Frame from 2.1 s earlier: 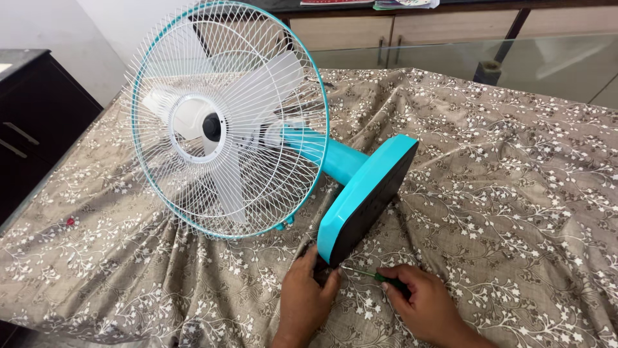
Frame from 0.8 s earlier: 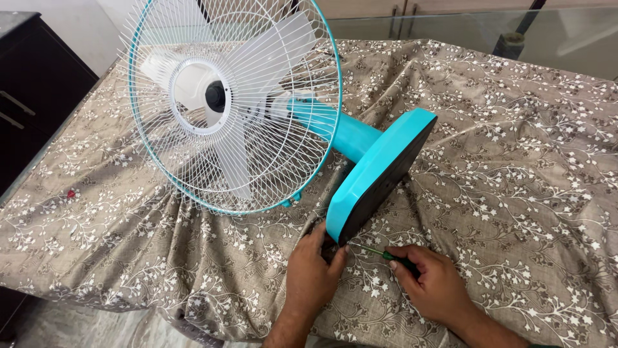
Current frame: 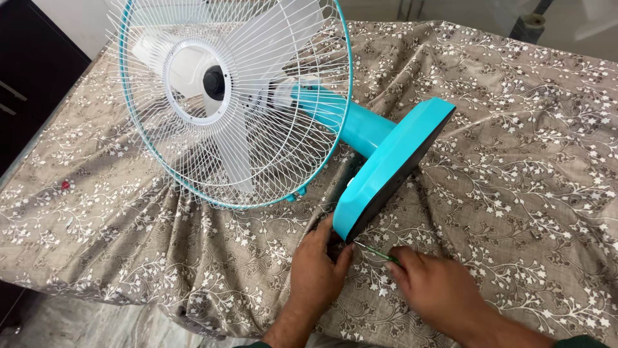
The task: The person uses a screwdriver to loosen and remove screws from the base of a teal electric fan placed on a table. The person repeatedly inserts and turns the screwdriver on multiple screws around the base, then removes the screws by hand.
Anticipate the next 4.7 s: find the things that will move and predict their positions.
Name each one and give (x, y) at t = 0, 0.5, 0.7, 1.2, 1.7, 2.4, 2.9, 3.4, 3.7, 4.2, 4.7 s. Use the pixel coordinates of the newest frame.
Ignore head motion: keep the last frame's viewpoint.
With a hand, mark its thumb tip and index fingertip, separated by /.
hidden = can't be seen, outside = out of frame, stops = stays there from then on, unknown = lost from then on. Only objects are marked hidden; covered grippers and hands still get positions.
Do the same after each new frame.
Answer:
green-handled screwdriver: (389, 258) (390, 254) (387, 255) (384, 255) (383, 254) (386, 266) (462, 269) (496, 276) (501, 279) stops
left hand: (353, 249)/(338, 216) (352, 248)/(339, 213) (351, 248)/(338, 212) (353, 248)/(339, 212) (354, 248)/(340, 212) (354, 248)/(341, 218) (359, 247)/(333, 211) (392, 258)/(375, 249) (467, 265)/(461, 246) (476, 232)/(466, 226) (489, 235)/(480, 220)
right hand: (393, 267)/(394, 258) (386, 262)/(394, 256) (384, 254)/(394, 259) (384, 255)/(389, 266) (381, 258)/(385, 261) (389, 254)/(378, 268) (459, 278)/(457, 267) (503, 270)/(512, 255) (536, 242)/(548, 230) (534, 240)/(545, 235) (539, 239)/(546, 237)

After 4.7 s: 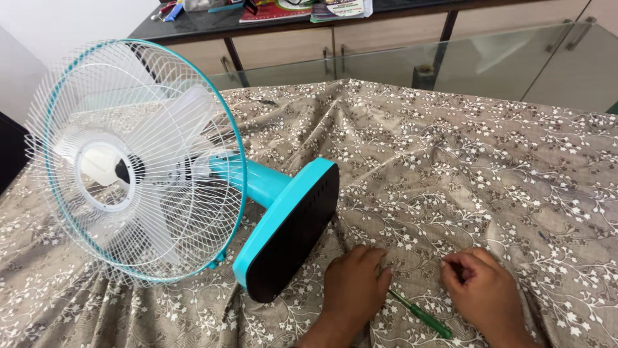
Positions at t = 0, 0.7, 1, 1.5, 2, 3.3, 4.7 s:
green-handled screwdriver: (416, 310) (416, 310) (416, 310) (416, 310) hidden (313, 290) (308, 292)
small metal screw: (443, 260) (386, 259) (279, 278) (261, 274) stops
left hand: (390, 271)/(383, 258) (255, 293)/(221, 279) (254, 290)/(233, 260) (254, 283)/(238, 255) stops
right hand: (441, 264)/(448, 261) (393, 266)/(396, 258) (302, 285)/(298, 277) (279, 279)/(280, 275) (300, 277)/(309, 274) (309, 304)/(308, 274) (306, 305)/(304, 277)

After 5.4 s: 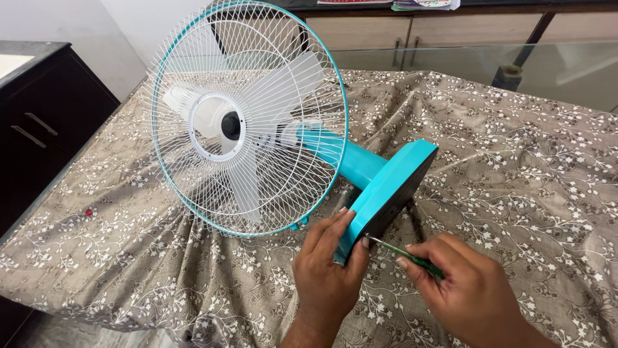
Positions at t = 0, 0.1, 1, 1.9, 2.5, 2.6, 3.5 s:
green-handled screwdriver: (409, 256) (408, 256) (404, 257) (403, 254) (402, 252) (402, 253) (396, 253)
right hand: (402, 266)/(411, 250) (401, 263)/(409, 254) (400, 257)/(401, 254) (398, 262)/(403, 254) (395, 257)/(401, 256) (397, 255)/(400, 254) (398, 253)/(392, 255)

